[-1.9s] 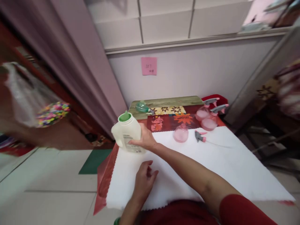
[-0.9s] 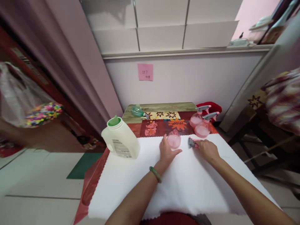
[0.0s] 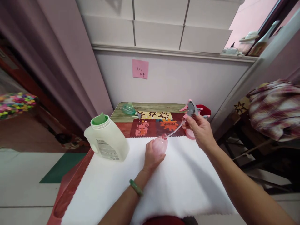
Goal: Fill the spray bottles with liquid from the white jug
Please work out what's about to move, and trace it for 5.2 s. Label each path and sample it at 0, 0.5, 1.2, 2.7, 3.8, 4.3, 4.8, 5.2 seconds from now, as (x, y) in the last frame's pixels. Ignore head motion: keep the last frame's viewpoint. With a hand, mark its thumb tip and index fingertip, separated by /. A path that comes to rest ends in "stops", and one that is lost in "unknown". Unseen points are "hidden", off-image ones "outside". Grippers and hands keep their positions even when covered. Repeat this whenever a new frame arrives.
pink spray bottle body: (160, 146) (161, 148) (156, 151) (155, 150) (160, 153) (159, 150) stops
grey and pink spray head: (191, 109) (185, 111) (165, 125) (168, 129) (172, 127) (173, 128) stops
left hand: (163, 155)/(156, 140) (163, 156)/(153, 141) (144, 144)/(163, 150) (143, 143)/(157, 145) (150, 145)/(163, 147) (163, 159)/(154, 145) (147, 147)/(149, 140) (149, 145)/(159, 151)
right hand: (187, 117)/(185, 116) (181, 116)/(181, 117) (166, 130)/(162, 129) (166, 134)/(162, 133) (174, 130)/(168, 135) (173, 130)/(168, 135) (174, 133)/(169, 135) (172, 133)/(167, 136)

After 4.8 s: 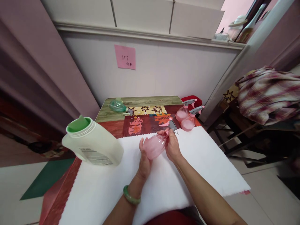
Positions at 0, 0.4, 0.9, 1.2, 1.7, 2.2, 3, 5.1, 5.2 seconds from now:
pink spray bottle body: (154, 146) (155, 146) (154, 147) (155, 148) (157, 147) (157, 147) (158, 147) (201, 136) (201, 136)
grey and pink spray head: (171, 126) (170, 126) (172, 125) (172, 127) (174, 126) (174, 127) (177, 125) (210, 124) (210, 124)
left hand: (143, 147)/(144, 138) (145, 145)/(157, 148) (163, 159)/(137, 138) (142, 146)/(160, 147) (153, 151)/(150, 138) (162, 159)/(149, 141) (163, 157)/(149, 139) (157, 140)/(153, 134) (153, 134)/(149, 130)
right hand: (171, 129)/(165, 132) (169, 130)/(163, 133) (170, 128)/(165, 132) (170, 132)/(164, 133) (174, 131)/(168, 134) (173, 130)/(168, 133) (176, 129)/(169, 133) (204, 143)/(217, 137) (202, 146)/(211, 138)

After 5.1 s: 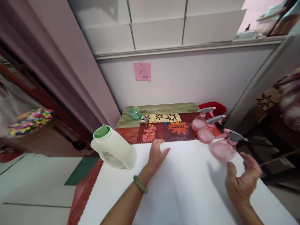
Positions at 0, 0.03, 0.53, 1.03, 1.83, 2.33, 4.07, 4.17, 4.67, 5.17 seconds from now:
green spray bottle body: (135, 114) (135, 114) (135, 114) (134, 117) (171, 158) (167, 172) (161, 169) (162, 163) (164, 153) (166, 155)
grey and green spray head: (145, 119) (145, 119) (145, 119) (145, 117) (182, 144) (193, 149) (198, 146) (198, 150) (214, 131) (205, 142)
left hand: (169, 148)/(165, 142) (165, 143)/(162, 138) (148, 119)/(144, 117) (149, 119)/(146, 117) (167, 140)/(168, 143) (161, 178)/(168, 178) (158, 184)/(161, 162) (163, 175)/(160, 156) (170, 164)/(156, 144) (197, 195)/(204, 191)
right hand: (225, 160)/(244, 154) (222, 163)/(236, 155) (186, 151)/(184, 153) (185, 152)/(184, 154) (173, 149)/(174, 142) (183, 140)/(179, 149) (196, 149)/(203, 149) (196, 151)/(202, 153) (206, 128)/(205, 133) (197, 137)/(196, 142)

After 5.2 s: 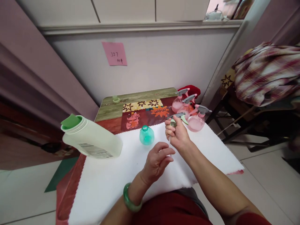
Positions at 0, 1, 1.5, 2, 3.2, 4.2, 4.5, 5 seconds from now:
white jug with green spout: (92, 139) (92, 139) (92, 139) (92, 139) (111, 141) (80, 148) (87, 143) (86, 141)
green spray bottle body: (147, 136) (147, 136) (147, 134) (149, 129) stops
grey and green spray head: (179, 118) (177, 127) (176, 130) stops
left hand: (171, 157)/(177, 153) (147, 149)/(147, 149) (153, 140)/(142, 129) (152, 142)/(138, 132) (96, 158)/(101, 154) (78, 169)/(66, 162) (81, 165)/(68, 157) (87, 159)/(70, 148)
right hand: (173, 116)/(171, 119) (180, 129)/(181, 131) (173, 136)/(173, 130) (155, 137)/(155, 130) (119, 150)/(125, 138) (132, 136)/(128, 132) (136, 133)/(131, 130) (136, 131)/(132, 133)

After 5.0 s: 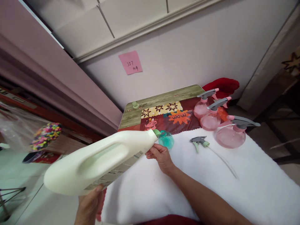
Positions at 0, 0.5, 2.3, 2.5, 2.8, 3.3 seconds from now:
white jug with green spout: (102, 162) (101, 160) (100, 155) stops
left hand: (104, 180)/(95, 163) (103, 177)/(93, 162) (102, 172)/(91, 156) unknown
right hand: (150, 148)/(147, 148) (151, 147)/(148, 148) (147, 151)/(146, 152) (145, 158)/(149, 161) (145, 166)/(149, 167) (144, 166)/(149, 168)

